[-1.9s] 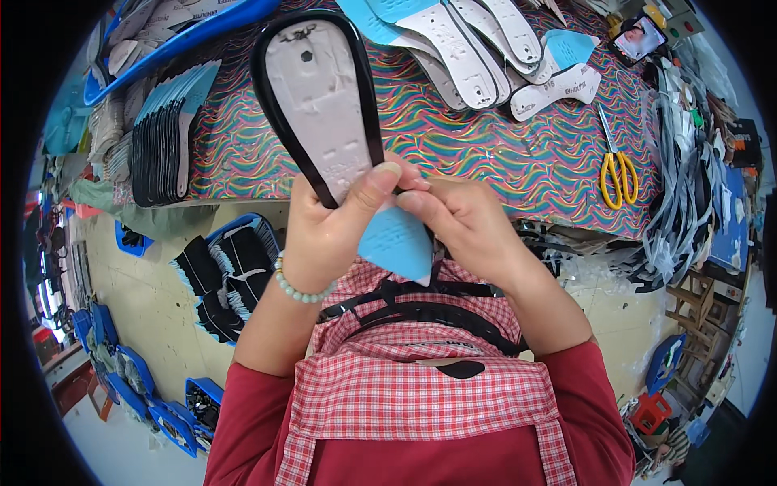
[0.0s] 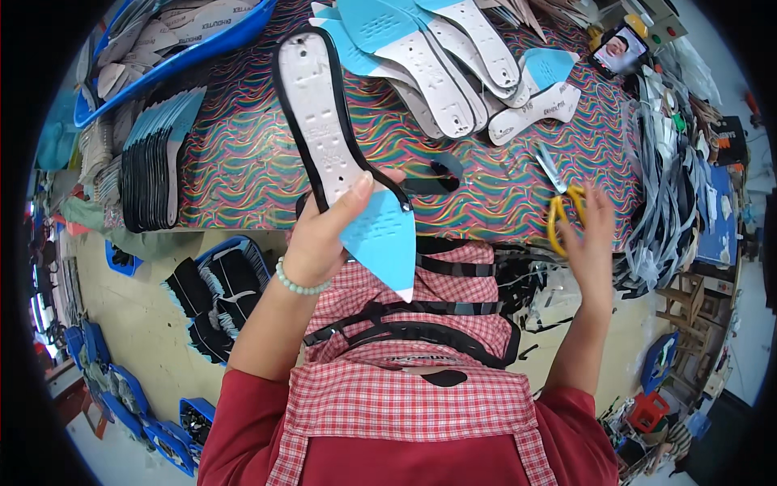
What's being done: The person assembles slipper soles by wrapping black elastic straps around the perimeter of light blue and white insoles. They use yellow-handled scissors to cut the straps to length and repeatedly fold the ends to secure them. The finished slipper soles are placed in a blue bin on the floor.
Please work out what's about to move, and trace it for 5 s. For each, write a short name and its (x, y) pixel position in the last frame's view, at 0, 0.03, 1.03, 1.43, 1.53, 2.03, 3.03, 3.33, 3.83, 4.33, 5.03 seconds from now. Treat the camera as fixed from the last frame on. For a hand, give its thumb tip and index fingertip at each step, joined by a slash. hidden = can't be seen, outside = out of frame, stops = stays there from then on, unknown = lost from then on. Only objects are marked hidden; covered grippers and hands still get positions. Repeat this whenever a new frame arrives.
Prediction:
blue and white insole: (340, 170) (346, 169) (222, 126) (225, 137) stops
blue and white insole: (410, 56) (410, 56) (410, 56) (410, 56) (409, 41) (326, 176) (345, 215) (319, 195) (327, 183) (373, 173) (260, 192)
yellow-handled scissors: (563, 198) (569, 194) (580, 191) stops
black elastic strap: (437, 180) (438, 182) (356, 182) (494, 221) (485, 231) (476, 234) (415, 247) (413, 249) (389, 211) (414, 238) (405, 223)
left hand: (365, 177)/(394, 178) (374, 182)/(400, 181) (247, 196)/(257, 179) (464, 94)/(397, 58) (470, 96)/(412, 55) (315, 232)/(326, 182) (376, 214)/(375, 186) (357, 178)/(393, 136) (334, 144)/(362, 121) (388, 185)/(415, 168) (243, 148)/(266, 156)
right hand: (553, 222)/(574, 188) (568, 214)/(585, 184) (454, 153)/(447, 142) (503, 128)/(496, 119) (490, 127)/(488, 119) (478, 136)/(472, 126) (401, 210)/(408, 197) (399, 192)/(385, 190) (387, 234)/(394, 235) (410, 181)/(418, 159) (388, 250)/(403, 203)

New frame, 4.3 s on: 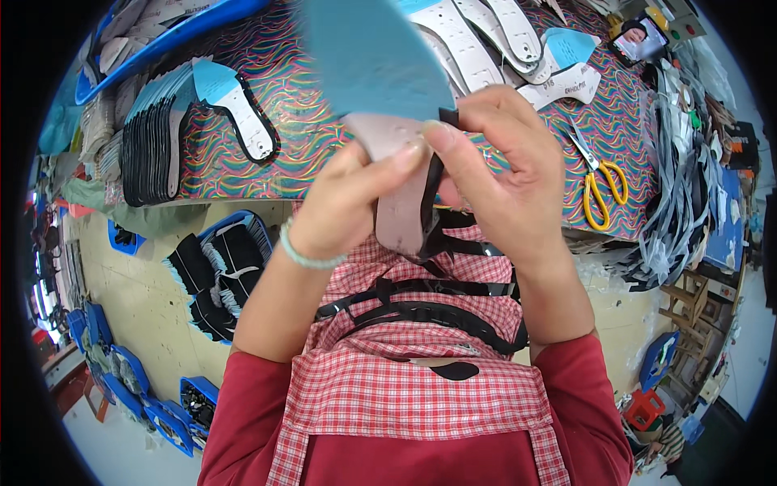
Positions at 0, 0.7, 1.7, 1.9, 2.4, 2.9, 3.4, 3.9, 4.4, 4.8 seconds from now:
blue and white insole: (395, 128) (265, 147) (374, 217) (371, 194) (384, 198) (351, 163) (334, 165) (314, 175) (245, 115) (368, 172)
yellow-handled scissors: (599, 174) (599, 174) (599, 174) (599, 174) (599, 174) (599, 174) (599, 174) (599, 174) (585, 189) (489, 161)
black elastic strap: (432, 207) (421, 192) (465, 176) (424, 209) (435, 227) (431, 200) (448, 266) (401, 243) (418, 165) (424, 119)
left hand: (408, 146)/(436, 131) (248, 103)/(273, 108) (390, 201)/(407, 172) (371, 165)/(401, 130) (370, 113)/(411, 133) (373, 148)/(395, 154) (385, 167)/(394, 161) (332, 201)/(358, 207) (215, 93)/(251, 74) (382, 153)/(408, 152)
right hand: (432, 142)/(441, 121) (403, 220)/(421, 169) (481, 197)/(490, 169) (419, 203)/(433, 187) (417, 229)/(439, 219) (442, 214)/(434, 215) (402, 196)/(429, 205) (434, 253)/(422, 210) (590, 214)/(605, 177) (455, 179)/(471, 130)

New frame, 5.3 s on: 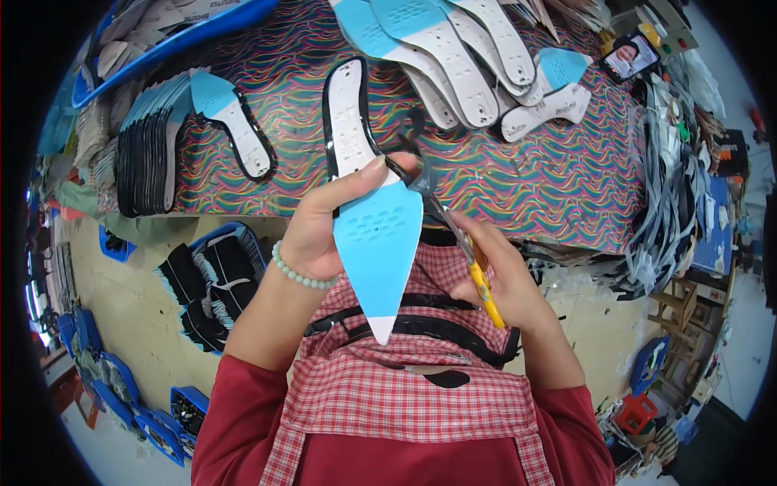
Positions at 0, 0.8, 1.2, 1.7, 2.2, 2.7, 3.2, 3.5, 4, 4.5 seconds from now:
blue and white insole: (367, 194) (381, 189) (372, 268) (222, 106) stops
blue and white insole: (441, 44) (441, 44) (441, 44) (441, 44) (441, 44) (418, 30) (601, 156) (305, 191) (299, 181) (357, 199)
yellow-handled scissors: (466, 253) (600, 182) stops
black elastic strap: (413, 134) (418, 199) (418, 199) (418, 199) (666, 340) (436, 166) (488, 196) (463, 240) (444, 238) (432, 236)
left hand: (364, 161)/(406, 161) (366, 163)/(401, 130) (242, 171)/(384, 123) (294, 186)/(270, 112) (381, 299)/(394, 300) (408, 84)/(399, 40) (384, 79)/(371, 35) (351, 146)/(371, 129) (301, 190)/(270, 128) (375, 194)/(378, 165)
right hand: (443, 298)/(455, 213) (441, 222)/(445, 220) (380, 306)/(364, 318) (408, 96)/(380, 79) unknown

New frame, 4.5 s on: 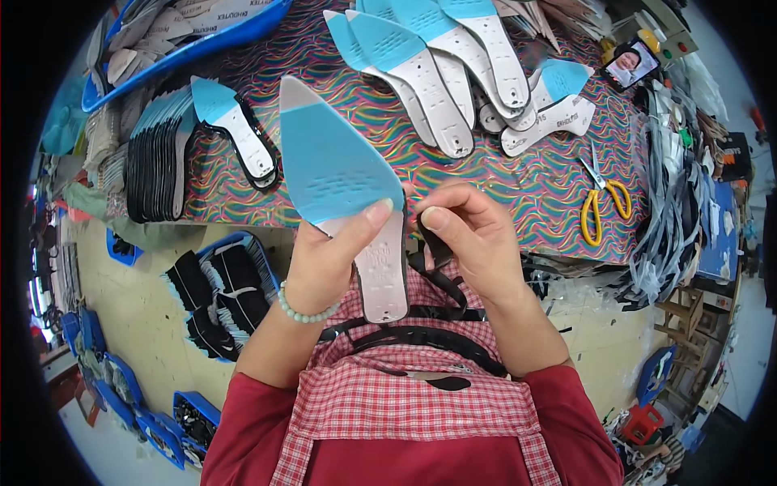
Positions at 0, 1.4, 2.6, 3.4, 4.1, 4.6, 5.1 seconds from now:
blue and white insole: (361, 213) (340, 194) (283, 190) (394, 257) (385, 235) (392, 228) (371, 207)
black elastic strap: (435, 249) (405, 231) (404, 215) (446, 252) (467, 246) (457, 255) (429, 228)
left hand: (377, 209)/(381, 180) (350, 164)/(381, 149) (296, 159)/(341, 175) (408, 260)/(412, 225) (405, 225)/(430, 187) (400, 173)/(435, 166) (413, 206)/(419, 208)
right hand: (426, 218)/(421, 199) (397, 259)/(404, 259) (419, 224)/(419, 182) (452, 266)/(448, 210) (413, 239)/(433, 225) (429, 255)/(449, 244) (441, 245)/(436, 245)

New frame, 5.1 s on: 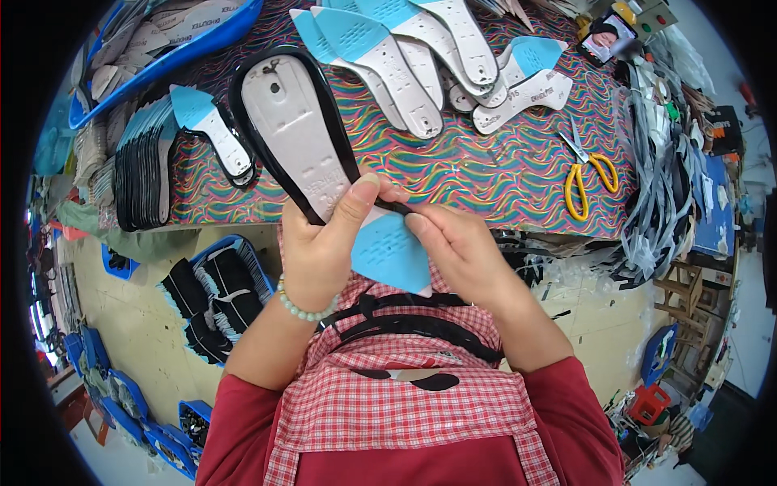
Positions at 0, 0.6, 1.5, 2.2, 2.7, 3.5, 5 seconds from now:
blue and white insole: (334, 188) (279, 168) (352, 165) (375, 156) (327, 226) (205, 116) (205, 116)
yellow-handled scissors: (585, 168) (585, 168) (456, 245) (552, 196) (576, 173) stops
black elastic strap: (401, 209) (373, 236) (294, 139) (408, 135) (408, 135) (408, 135) (396, 302)
left hand: (373, 183)/(383, 186) (313, 214)/(342, 207) (349, 134)/(395, 135) (396, 145)/(424, 155) (184, 189)/(284, 83) (261, 182)/(257, 142) (450, 56)/(454, 56)
right hand: (412, 224)/(409, 226) (401, 260)/(380, 234) (440, 290)/(454, 205) (544, 211)/(563, 178) (414, 232)/(419, 225) (494, 149)/(508, 153) (478, 310)/(482, 302)

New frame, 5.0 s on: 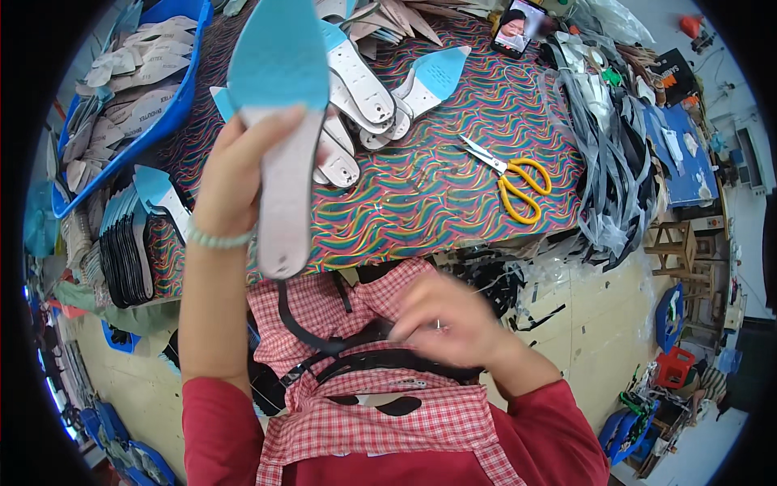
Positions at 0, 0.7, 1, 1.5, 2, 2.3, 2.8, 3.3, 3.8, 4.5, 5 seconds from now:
blue and white insole: (283, 131) (257, 263) (267, 259) (243, 263) (272, 222) (285, 226) (208, 257) (223, 256) (302, 279) (268, 280) (290, 279)
black elastic strap: (334, 343) (338, 276) (345, 273) (329, 262) (339, 230) (337, 308) (327, 251) (352, 251) (352, 258) (359, 277) (343, 283)
left hand: (313, 118)/(329, 111) (268, 253)/(272, 238) (279, 252)/(280, 235) (231, 239)/(272, 213) (283, 218)/(287, 190) (304, 239)/(310, 219) (224, 223)/(258, 241) (229, 234)/(248, 238) (318, 298)/(317, 278) (269, 257)/(296, 221) (258, 217)/(302, 216)
right hand: (404, 340)/(402, 332) (302, 251)/(305, 239) (309, 246)/(311, 235) (312, 251)/(305, 246) (320, 262)/(331, 257) (317, 240)/(322, 226) (328, 257)/(315, 221) (316, 275)/(321, 242) (326, 286)/(308, 244) (302, 282)/(306, 265) (331, 301)/(341, 283)

